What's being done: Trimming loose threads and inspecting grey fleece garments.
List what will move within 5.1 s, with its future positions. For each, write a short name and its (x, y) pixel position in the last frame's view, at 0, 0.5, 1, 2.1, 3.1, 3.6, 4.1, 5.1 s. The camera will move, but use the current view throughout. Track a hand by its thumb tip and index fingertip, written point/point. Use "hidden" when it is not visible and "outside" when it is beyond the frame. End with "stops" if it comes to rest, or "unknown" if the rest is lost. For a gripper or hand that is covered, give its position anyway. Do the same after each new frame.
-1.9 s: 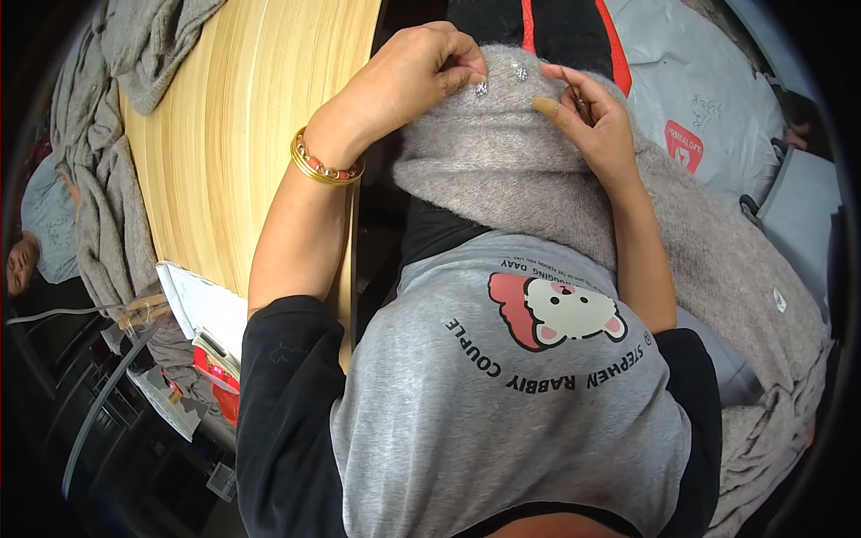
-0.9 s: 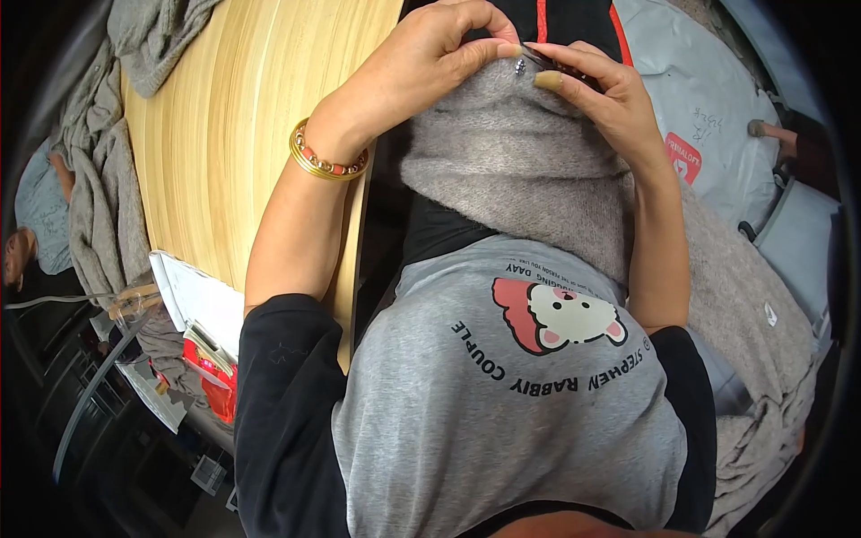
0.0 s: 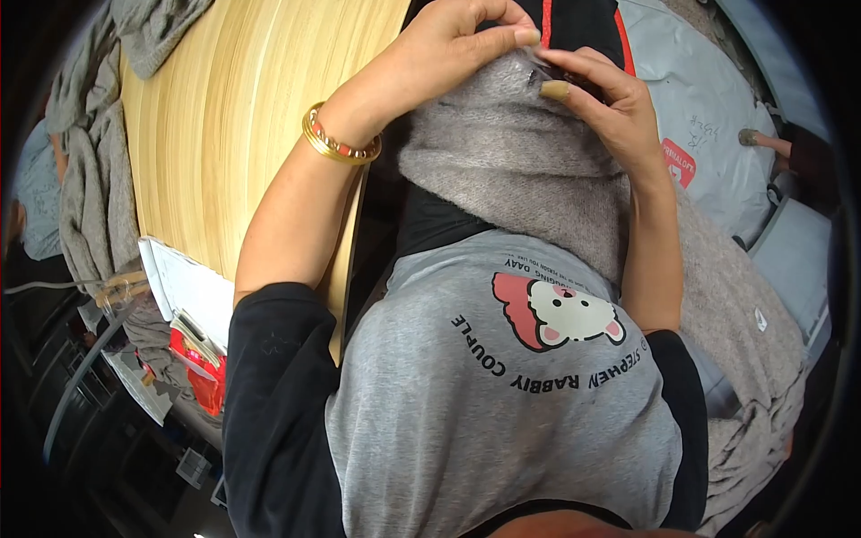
grey fleece cardigan with sparkly buttons: (535, 161) (555, 162) (561, 174) (571, 200) (640, 200) (573, 181) (579, 56) (179, 38)
small black thread snips: (568, 77) (652, 91) (660, 113) (669, 208) (781, 251) (778, 290) hidden (663, 165)
left hand: (534, 38)/(530, 43) (544, 18)/(556, 48) (476, 117)/(475, 105) (448, 157)/(456, 143) (674, 257)/(717, 175) (660, 217)/(659, 181) unknown
right hand: (553, 90)/(538, 52) (616, 88)/(614, 65) (636, 107)/(635, 77) (650, 203)/(650, 195) (723, 240)/(773, 207) (646, 440)/(694, 179) unknown

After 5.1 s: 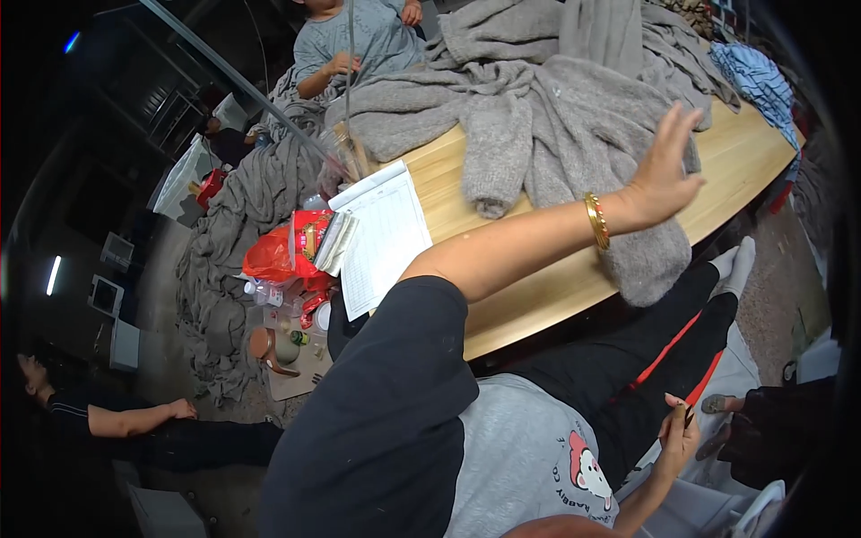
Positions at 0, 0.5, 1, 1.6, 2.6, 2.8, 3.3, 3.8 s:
small black thread snips: (687, 417) hidden hidden (673, 420) (657, 400) (659, 395) (797, 298) (818, 245)
left hand: (699, 184)/(693, 112) (703, 246)/(721, 198) (668, 329)/(698, 301) unknown
right hand: (682, 406)/(671, 398) (677, 415)/(669, 403) (672, 494)/(693, 492) (659, 418)/(675, 408) (642, 394)/(652, 390) (646, 392)/(655, 386) (787, 280)/(818, 249) unknown

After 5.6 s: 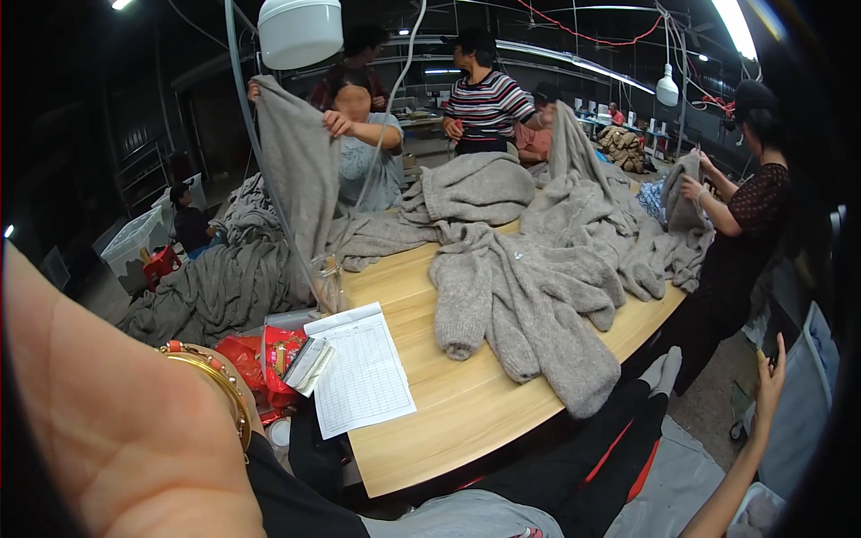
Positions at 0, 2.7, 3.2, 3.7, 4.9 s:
small black thread snips: (771, 366) (675, 431) (739, 431) hidden hidden
right hand: (767, 356)/(782, 334) (667, 435)/(668, 420) (739, 444)/(746, 430) unknown

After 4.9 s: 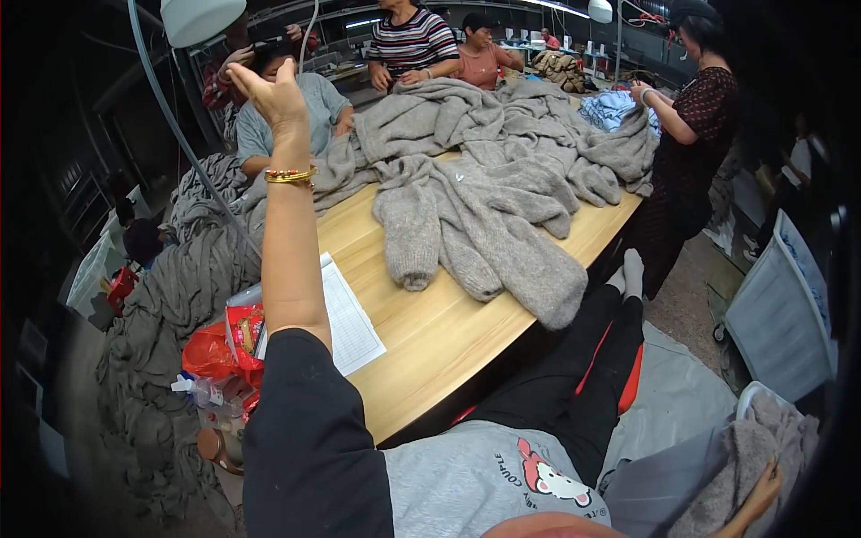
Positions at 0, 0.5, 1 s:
left hand: (291, 56)/(231, 66) (512, 31)/(480, 3) (725, 145)/(710, 121)

